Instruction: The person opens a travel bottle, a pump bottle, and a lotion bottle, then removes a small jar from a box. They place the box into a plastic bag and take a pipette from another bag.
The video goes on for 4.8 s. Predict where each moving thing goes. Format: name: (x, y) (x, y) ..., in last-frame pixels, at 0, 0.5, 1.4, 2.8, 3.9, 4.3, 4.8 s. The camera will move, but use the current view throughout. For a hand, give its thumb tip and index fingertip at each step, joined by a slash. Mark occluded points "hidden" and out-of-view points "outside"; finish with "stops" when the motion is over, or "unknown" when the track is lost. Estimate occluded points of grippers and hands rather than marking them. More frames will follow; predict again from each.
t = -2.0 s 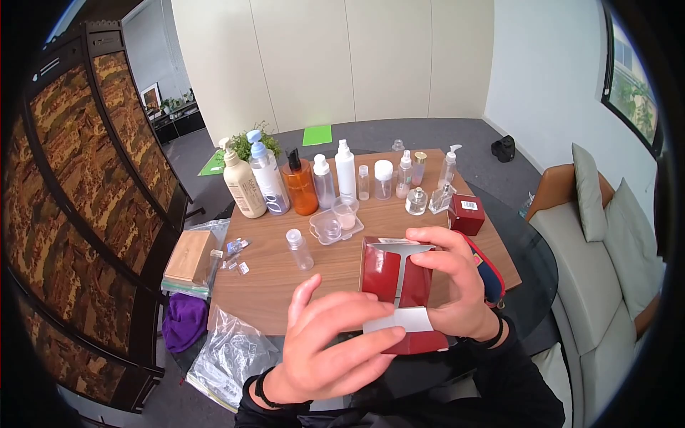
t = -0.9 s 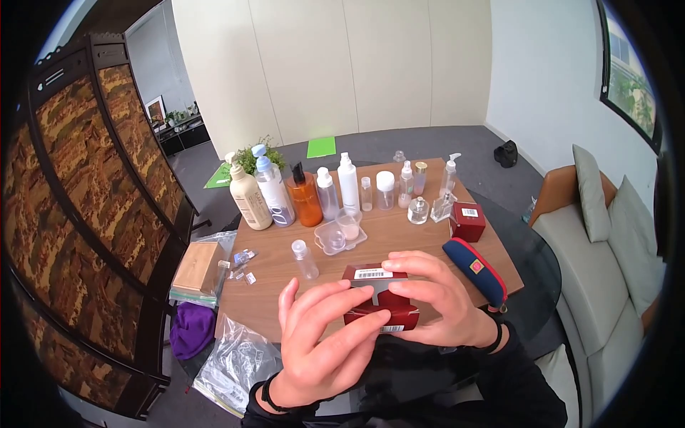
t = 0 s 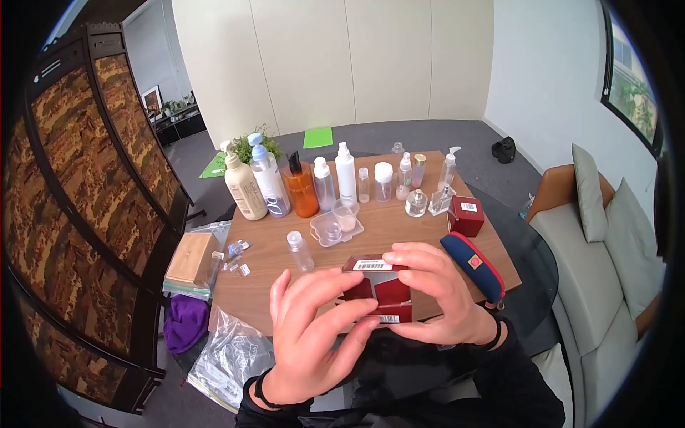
red SK-II carton: (378, 290) (379, 289) (384, 306) (380, 301) (386, 303) stops
left hand: (372, 320)/(368, 300) (372, 334)/(378, 326) (363, 319)/(368, 304) (367, 322)/(362, 296) (361, 314)/(358, 286) stops
right hand: (389, 325)/(390, 276) (390, 323)/(394, 274) (390, 338)/(388, 290) (391, 334)/(396, 274) (398, 333)/(400, 267) (398, 334)/(401, 269) (397, 338)/(402, 275)

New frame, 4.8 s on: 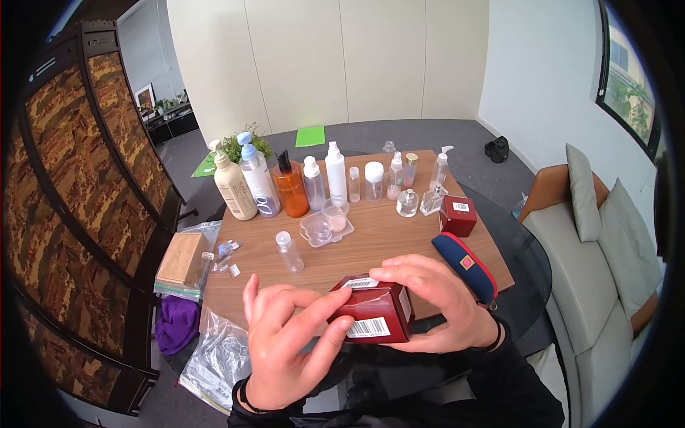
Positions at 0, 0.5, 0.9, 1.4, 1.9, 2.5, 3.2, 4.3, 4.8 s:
red SK-II carton: (374, 309) (373, 331) (382, 319) (386, 305) (387, 305) (387, 305) (388, 304) (385, 292) (394, 317)
left hand: (348, 323)/(344, 294) (358, 326)/(359, 300) (387, 358)/(361, 282) (383, 355)/(368, 298) (382, 354)/(374, 322) (384, 352)/(376, 316) (381, 345)/(345, 271) (373, 342)/(330, 272) (381, 349)/(373, 280)
right hand: (385, 343)/(388, 280) (388, 356)/(377, 322) (392, 351)/(391, 296) (394, 347)/(404, 272) (393, 348)/(404, 278) (393, 348)/(404, 278) (394, 343)/(409, 275) (402, 318)/(404, 230) (417, 340)/(371, 254)

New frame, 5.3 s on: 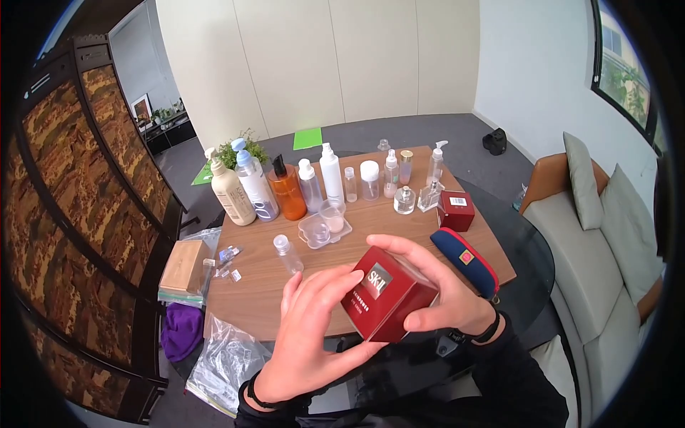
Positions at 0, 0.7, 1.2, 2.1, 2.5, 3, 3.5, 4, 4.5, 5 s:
red SK-II carton: (389, 294) (380, 314) (374, 311) (379, 302) (377, 314) (377, 399) (352, 418) (279, 412) (217, 312) (226, 302)
left hand: (378, 343)/(359, 275) (381, 353)/(369, 283) (372, 351)/(356, 281) (355, 337)/(345, 273) (387, 362)/(348, 275) (388, 418)/(365, 344) outside/(350, 388) (291, 408)/(288, 379) (226, 315)/(218, 293) (238, 311)/(231, 283)
right hand: (406, 328)/(371, 240) (404, 340)/(362, 250) (397, 340)/(362, 260) (389, 344)/(382, 265) (397, 343)/(380, 270) (397, 405)/(369, 365) (371, 427)/(357, 381) (400, 382)/(395, 356) (413, 357)/(408, 352) (409, 359)/(405, 356)

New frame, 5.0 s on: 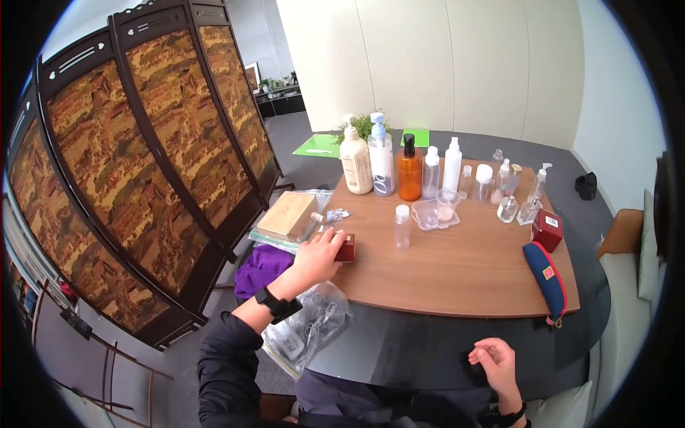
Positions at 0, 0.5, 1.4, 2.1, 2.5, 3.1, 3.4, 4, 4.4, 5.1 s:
zip bag with tan rectangular block: (287, 217) (287, 217) (287, 217) (294, 212) (288, 210) (344, 224) (347, 228) (329, 234) (328, 237) (337, 239)
left hand: (338, 265)/(342, 236) (302, 281)/(302, 249) (283, 327)/(288, 307) (304, 230)/(280, 205) (291, 222)/(266, 200) (343, 243)/(317, 205) (352, 250)/(325, 212) (303, 210)/(294, 206) (324, 214)/(319, 218) (332, 221)/(325, 231)

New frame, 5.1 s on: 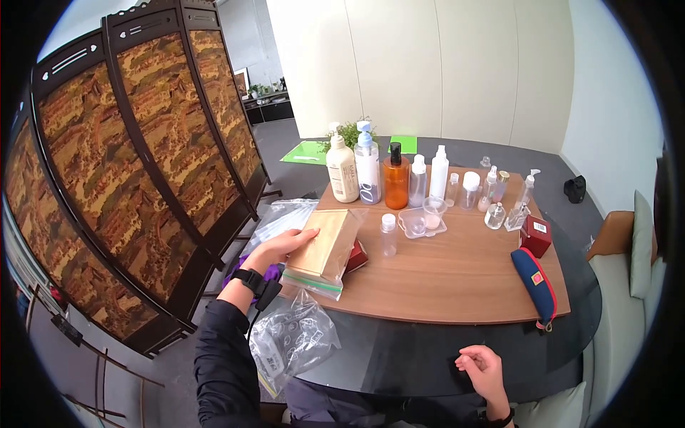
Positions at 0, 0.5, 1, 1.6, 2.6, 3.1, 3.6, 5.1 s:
zip bag with tan rectangular block: (323, 248) (289, 246) (302, 294) (304, 292) (304, 292) (304, 292) (304, 292) (243, 219)
zip bag of plastic pipettes: (281, 219) (281, 219) (281, 219) (275, 226) (235, 205) (490, 344) (466, 356) (472, 353)
left hand: (318, 230)/(311, 240) (277, 230)/(284, 241) (296, 276)/(286, 276) (253, 236)/(247, 238) (229, 189)/(225, 186) (372, 323)/(369, 312) (350, 352)/(353, 326) (233, 220)/(231, 221)
right hand: (465, 357)/(463, 353) (464, 358)/(462, 353) (464, 357)/(462, 353) (463, 358)/(461, 352) (463, 357)/(461, 355) (472, 368)/(454, 339) (497, 345)/(490, 335) (512, 344)/(501, 338)

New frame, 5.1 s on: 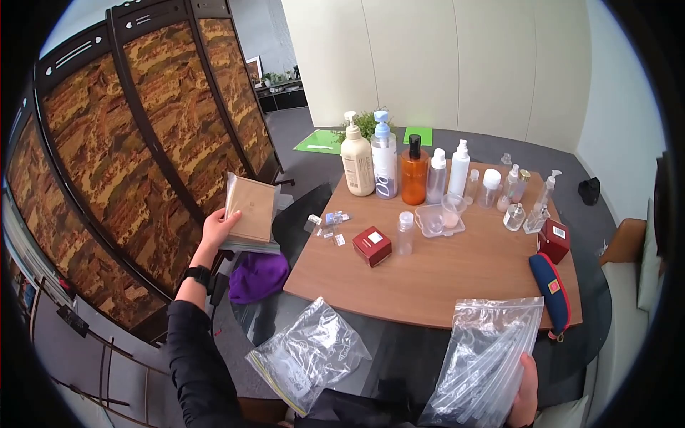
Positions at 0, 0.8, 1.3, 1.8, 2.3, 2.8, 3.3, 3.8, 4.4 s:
red SK-II carton: (372, 245) (372, 245) (372, 245) (369, 255) (328, 258) (324, 257) (324, 257) hidden hidden
zip bag with tan rectangular block: (252, 212) (290, 210) stops
zip bag of plastic pipettes: (484, 364) (488, 356) (483, 362) (484, 363) (483, 363) (484, 363) (483, 362) (496, 357) (496, 356)
crumpled clear printed zip bag: (309, 354) (309, 354) (309, 354) (309, 354) (309, 354) (303, 347) (289, 334) (326, 347) hidden
left hand: (241, 213)/(239, 214) (276, 205)/(270, 214) (328, 219)/(320, 200) (370, 270)/(369, 238) (334, 278)/(329, 240) (313, 387)/(318, 353) (293, 362)/(302, 340) (427, 196)/(422, 163) (412, 164)/(414, 139)

